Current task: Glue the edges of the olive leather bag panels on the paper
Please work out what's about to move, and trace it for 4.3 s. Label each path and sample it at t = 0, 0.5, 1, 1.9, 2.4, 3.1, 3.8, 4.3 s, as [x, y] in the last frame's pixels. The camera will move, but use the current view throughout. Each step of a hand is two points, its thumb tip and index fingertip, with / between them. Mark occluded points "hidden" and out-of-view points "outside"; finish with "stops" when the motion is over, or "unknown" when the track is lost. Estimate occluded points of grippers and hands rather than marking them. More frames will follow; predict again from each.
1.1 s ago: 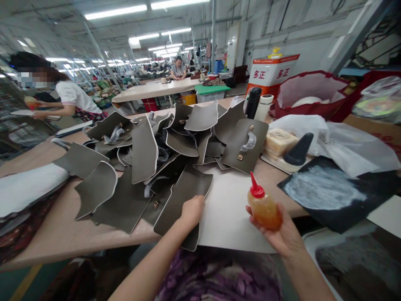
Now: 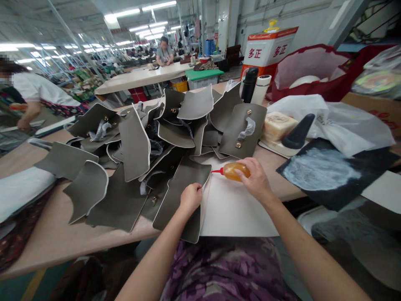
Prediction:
amber glue bottle with red nozzle: [235, 171] [235, 173] [235, 179] [236, 205] [237, 223] [263, 193] [253, 181] [245, 180]
olive leather bag panel: [182, 199] [182, 198] [182, 198] [183, 198] [183, 197] [184, 199] [186, 203] [191, 206]
left hand: [201, 190]/[204, 190] [202, 190]/[204, 190] [202, 190]/[204, 190] [202, 190]/[203, 189] [202, 190]/[203, 189] [204, 194]/[206, 191] [194, 201]/[199, 190] [178, 201]/[174, 188]
right hand: [238, 171]/[237, 164] [238, 171]/[236, 164] [239, 176]/[238, 170] [241, 203]/[239, 197] [240, 220]/[238, 213] [267, 190]/[259, 186] [259, 182]/[248, 177] [239, 199]/[241, 191]

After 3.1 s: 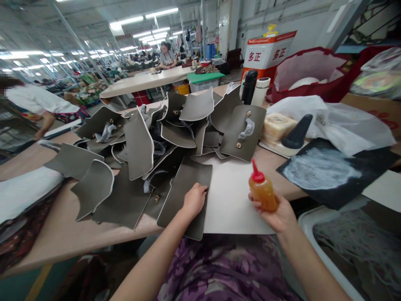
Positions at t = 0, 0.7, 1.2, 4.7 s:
amber glue bottle with red nozzle: [263, 191] [252, 179] [245, 178] [245, 178]
olive leather bag panel: [186, 197] [188, 200] [193, 203] [53, 222]
olive leather bag panel: [73, 161] [73, 161] [73, 161] outside
left hand: [205, 192]/[208, 190] [196, 198]/[200, 188] [180, 198]/[176, 186] outside
right hand: [267, 187]/[258, 184] [258, 179]/[248, 175] [239, 196]/[241, 189] [161, 220]/[162, 212]

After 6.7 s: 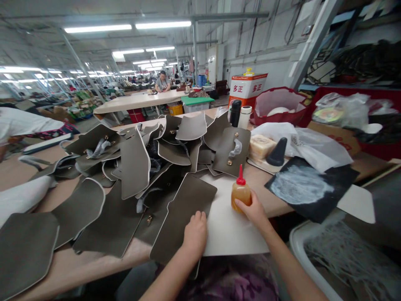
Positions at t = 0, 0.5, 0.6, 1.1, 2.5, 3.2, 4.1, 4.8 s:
amber glue bottle with red nozzle: [241, 196] [256, 206] [252, 207] [239, 205] [237, 207] [239, 233] [258, 236] [244, 191]
left hand: [202, 224]/[205, 217] [204, 204]/[207, 199] [206, 203]/[208, 200] [208, 201]/[207, 197] [208, 204]/[207, 197] [208, 204]/[207, 197] [208, 204]/[206, 197] [209, 222]/[212, 220]
right hand: [237, 199]/[243, 189] [261, 207]/[263, 195] [255, 208]/[256, 197] [242, 204]/[240, 197] [240, 204]/[237, 199] [243, 230]/[238, 223] [261, 227]/[256, 222] [238, 194]/[246, 186]

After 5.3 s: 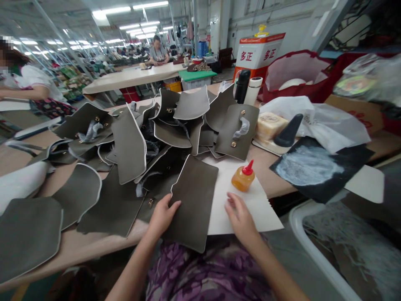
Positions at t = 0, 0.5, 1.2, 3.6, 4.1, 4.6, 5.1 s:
olive leather bag panel: [191, 201] [192, 206] [176, 233] [30, 240] stops
olive leather bag panel: hidden hidden hidden [6, 110] [150, 198] [166, 214] [179, 206]
left hand: [179, 201]/[179, 197] [168, 227]/[168, 210] [147, 266]/[144, 242] outside [194, 215]/[192, 219] [210, 197]/[205, 196] [206, 202]/[198, 197]
right hand: [230, 205]/[230, 194] [203, 209]/[206, 201] [191, 188]/[197, 201] unknown

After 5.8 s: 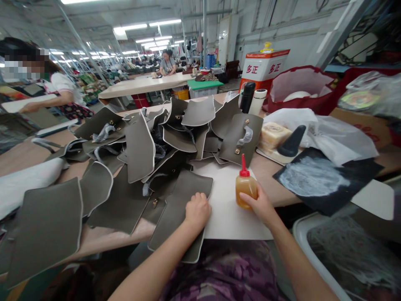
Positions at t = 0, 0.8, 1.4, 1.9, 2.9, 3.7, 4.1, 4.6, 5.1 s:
amber glue bottle with red nozzle: [246, 189] [243, 194] [237, 188] [237, 189] [240, 217] [246, 236] [266, 218] [246, 187] [239, 188]
left hand: [205, 203]/[203, 201] [203, 194]/[209, 192] [202, 195]/[208, 191] [202, 195]/[207, 192] [202, 197]/[206, 193] [203, 198]/[207, 193] [204, 197]/[206, 194] [205, 217]/[212, 209] [177, 203]/[165, 190]
right hand: [242, 195]/[247, 181] [249, 192]/[251, 182] [242, 188]/[241, 178] [242, 188]/[241, 179] [247, 212]/[245, 203] [252, 229]/[248, 219] [271, 209]/[262, 205] [253, 190]/[239, 186] [240, 197]/[249, 187]

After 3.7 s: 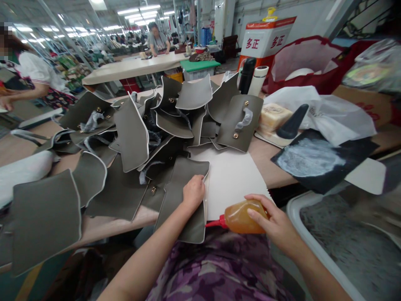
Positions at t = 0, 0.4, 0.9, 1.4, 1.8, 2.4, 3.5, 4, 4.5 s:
amber glue bottle with red nozzle: [244, 217] [263, 198] [245, 169] [237, 171] stops
olive leather bag panel: [182, 199] [182, 199] [185, 199] [179, 198] [181, 205] [186, 218] [193, 219] [186, 214] [185, 215]
left hand: [201, 183]/[204, 178] [201, 182]/[204, 179] [203, 201]/[210, 193] [175, 189]/[162, 177] [179, 190]/[167, 181] [173, 198]/[174, 193] [176, 201]/[177, 184] [170, 192]/[172, 182] [167, 193]/[170, 184]
right hand: [250, 210]/[246, 200] [268, 190]/[259, 187] [252, 172]/[237, 169] [237, 181]/[247, 170] [207, 197]/[206, 193] [206, 207]/[203, 195] [207, 184]/[206, 194] [208, 209]/[205, 211] [205, 203]/[208, 213]

